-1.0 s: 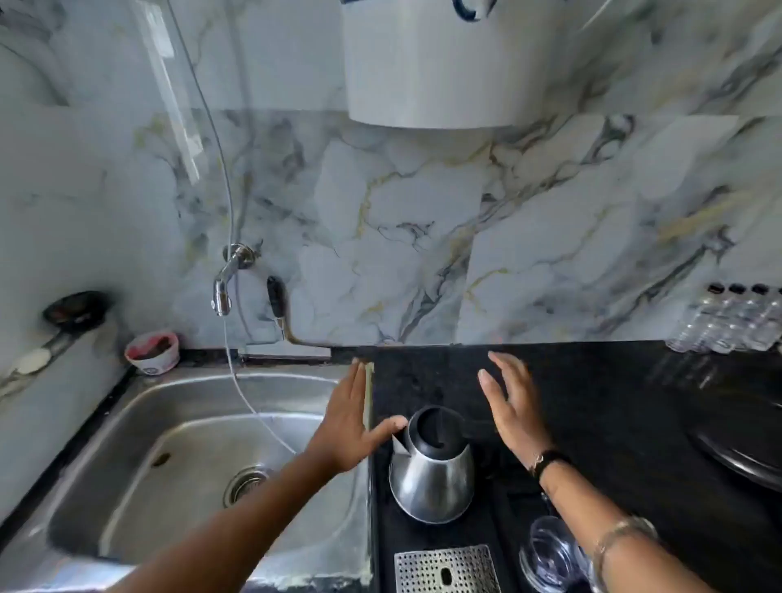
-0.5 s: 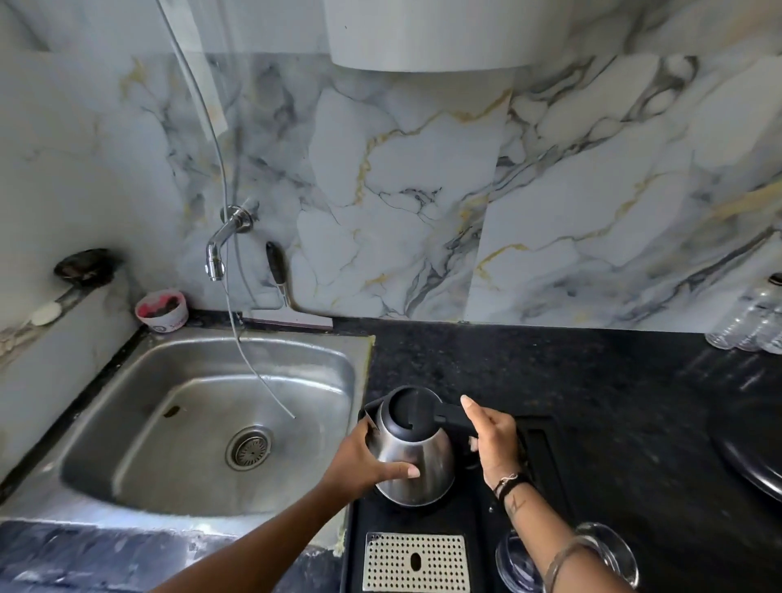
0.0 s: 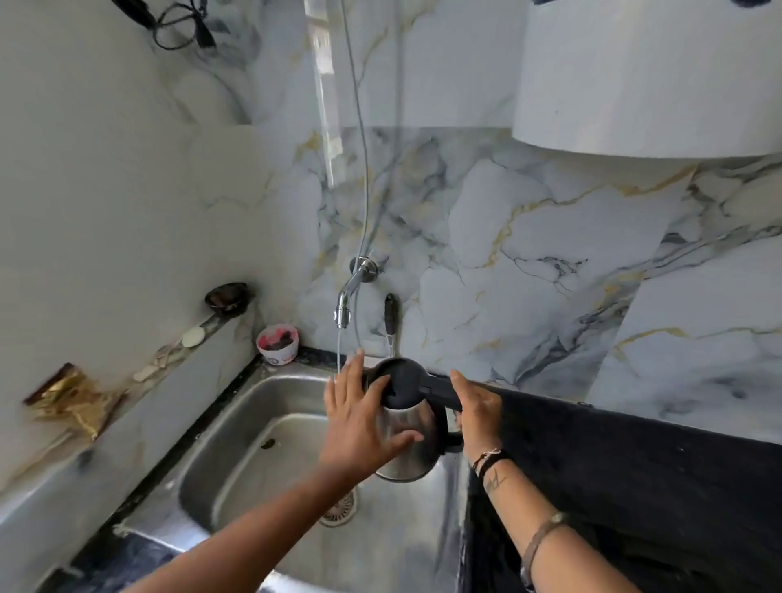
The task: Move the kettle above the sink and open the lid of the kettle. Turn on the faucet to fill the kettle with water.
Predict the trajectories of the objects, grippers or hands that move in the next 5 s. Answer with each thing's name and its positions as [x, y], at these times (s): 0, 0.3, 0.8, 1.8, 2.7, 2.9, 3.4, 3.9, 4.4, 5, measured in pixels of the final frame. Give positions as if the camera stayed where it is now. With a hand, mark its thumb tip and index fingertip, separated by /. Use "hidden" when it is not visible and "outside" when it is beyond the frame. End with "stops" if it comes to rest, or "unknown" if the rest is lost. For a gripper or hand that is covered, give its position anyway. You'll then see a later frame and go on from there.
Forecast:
steel kettle with black lid and handle: [409, 422] [343, 395] [341, 389] [344, 374] [357, 375] [354, 373] [342, 372] [339, 369] [341, 369] [346, 371]
left hand: [425, 435]/[386, 373] [359, 401]/[340, 358] [338, 388]/[344, 348] [341, 317]/[328, 316] [383, 338]/[380, 333] [361, 309]/[364, 321] [355, 315]/[338, 318] [352, 321]/[346, 316] [354, 320]/[353, 318] [359, 316]/[338, 319]
right hand: [450, 374]/[464, 407] [387, 358]/[397, 390] [377, 362]/[373, 385] [397, 358]/[391, 367] [404, 359]/[396, 366] [404, 356]/[398, 365] [390, 355]/[386, 364] [388, 353]/[384, 358] [392, 353]/[388, 358] [395, 353]/[392, 362]

